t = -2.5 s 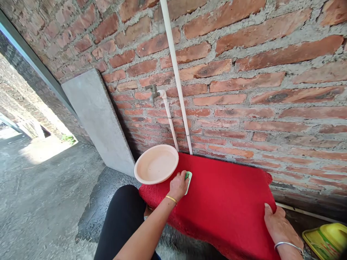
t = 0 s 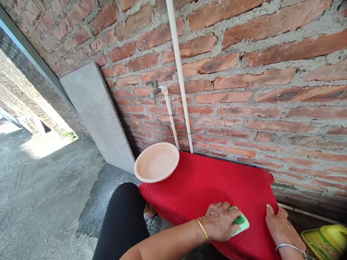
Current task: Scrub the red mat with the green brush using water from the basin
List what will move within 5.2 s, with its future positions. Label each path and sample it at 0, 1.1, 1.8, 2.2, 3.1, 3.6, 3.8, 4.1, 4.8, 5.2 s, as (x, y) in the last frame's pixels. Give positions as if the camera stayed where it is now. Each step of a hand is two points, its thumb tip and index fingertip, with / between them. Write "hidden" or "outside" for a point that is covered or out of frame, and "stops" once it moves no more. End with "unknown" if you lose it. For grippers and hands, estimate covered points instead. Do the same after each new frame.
green scrub brush: (237, 220) (232, 212) (229, 227) (222, 230) (218, 223) (204, 214) (243, 216) (237, 211) (243, 202) (214, 195)
left hand: (241, 229)/(242, 214) (237, 222)/(234, 208) (234, 242)/(233, 221) (205, 208)/(204, 194) (189, 194)/(187, 184) (188, 193)/(188, 184) (188, 193)/(187, 185) (187, 193)/(187, 185) (185, 189)/(186, 184) (181, 189)/(186, 184)
right hand: (270, 201)/(275, 211) (270, 202)/(276, 210) (270, 201)/(274, 210) (269, 202)/(276, 207) (220, 231)/(217, 213) (202, 218)/(212, 212) (241, 219)/(257, 222) (234, 213)/(246, 213) (238, 201)/(252, 204) (214, 198)/(221, 196)

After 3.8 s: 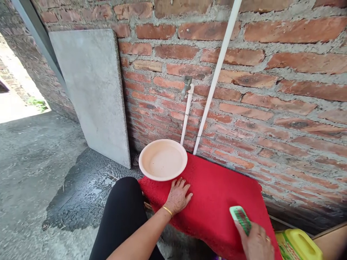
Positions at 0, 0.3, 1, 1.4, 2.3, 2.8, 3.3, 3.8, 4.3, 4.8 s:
green scrub brush: (241, 220) (238, 215) (242, 208) (217, 199) (234, 201) (203, 195) (222, 196) (240, 198) (210, 181) (210, 177)
left hand: (191, 194)/(190, 186) (190, 194)/(190, 186) (188, 190)/(189, 185) (184, 189)/(188, 185) (186, 190)/(189, 185) (187, 191)/(190, 185) (187, 192)/(190, 186) (188, 189)/(191, 184) (192, 178)/(192, 171) (193, 178)/(192, 172)
right hand: (240, 222)/(249, 226) (236, 217)/(241, 218) (237, 207)/(246, 210) (215, 201)/(221, 200) (229, 200)/(238, 203) (203, 195)/(207, 193) unknown

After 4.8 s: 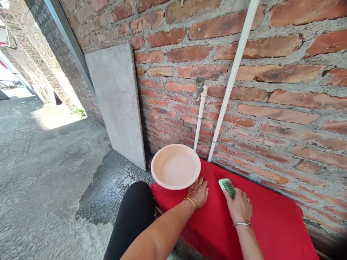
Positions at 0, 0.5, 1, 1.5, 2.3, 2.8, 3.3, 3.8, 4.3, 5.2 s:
green scrub brush: (228, 189) (271, 212) (228, 188) (228, 184) (233, 188) (245, 197) (218, 183) (245, 194) (218, 183) (245, 199)
right hand: (228, 190)/(235, 191) (264, 208)/(278, 216) (226, 189)/(235, 190) (227, 186)/(236, 187) (232, 188)/(241, 191) (241, 195)/(252, 198) (217, 183)/(224, 184) (240, 192)/(251, 195) (217, 183)/(224, 184) (240, 197)/(250, 201)

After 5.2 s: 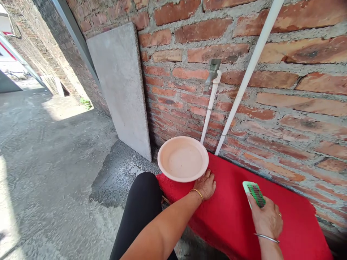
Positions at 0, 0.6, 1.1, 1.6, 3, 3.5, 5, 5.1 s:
green scrub brush: (254, 195) (234, 189) (248, 202) (262, 206) (231, 199) (231, 198) (234, 198) (241, 199)
right hand: (250, 192)/(259, 197) (234, 188)/(240, 190) (245, 200)/(254, 202) (255, 200)/(257, 210) (231, 203)/(238, 197) (230, 202)/(237, 196) (232, 201)/(240, 197) (235, 200)/(243, 198)

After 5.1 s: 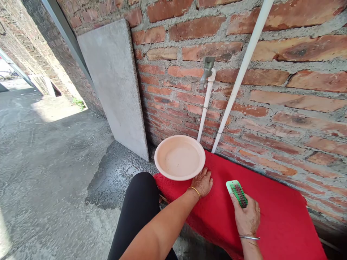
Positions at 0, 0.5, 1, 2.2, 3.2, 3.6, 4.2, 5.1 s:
green scrub brush: (237, 194) (232, 194) (230, 193) (228, 194) stops
right hand: (231, 195)/(239, 193) (228, 196)/(235, 192) (226, 197)/(233, 192) stops

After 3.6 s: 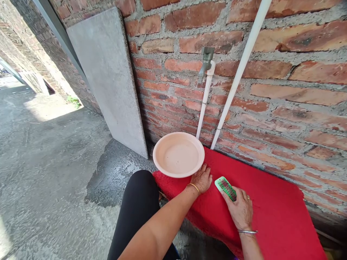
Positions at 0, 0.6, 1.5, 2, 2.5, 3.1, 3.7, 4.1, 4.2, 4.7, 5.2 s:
green scrub brush: (226, 189) (226, 190) (226, 189) (225, 189) (225, 189) (225, 189) (232, 189) (237, 189) (244, 190) (257, 195) (229, 182)
right hand: (223, 192)/(230, 187) (223, 192)/(230, 187) (223, 192)/(230, 187) (223, 192)/(230, 187) (223, 192)/(230, 187) (224, 192)/(230, 187) (229, 191)/(238, 189) (235, 189)/(245, 190) (239, 187)/(250, 190) (254, 194)/(265, 197) (229, 181)/(236, 182)

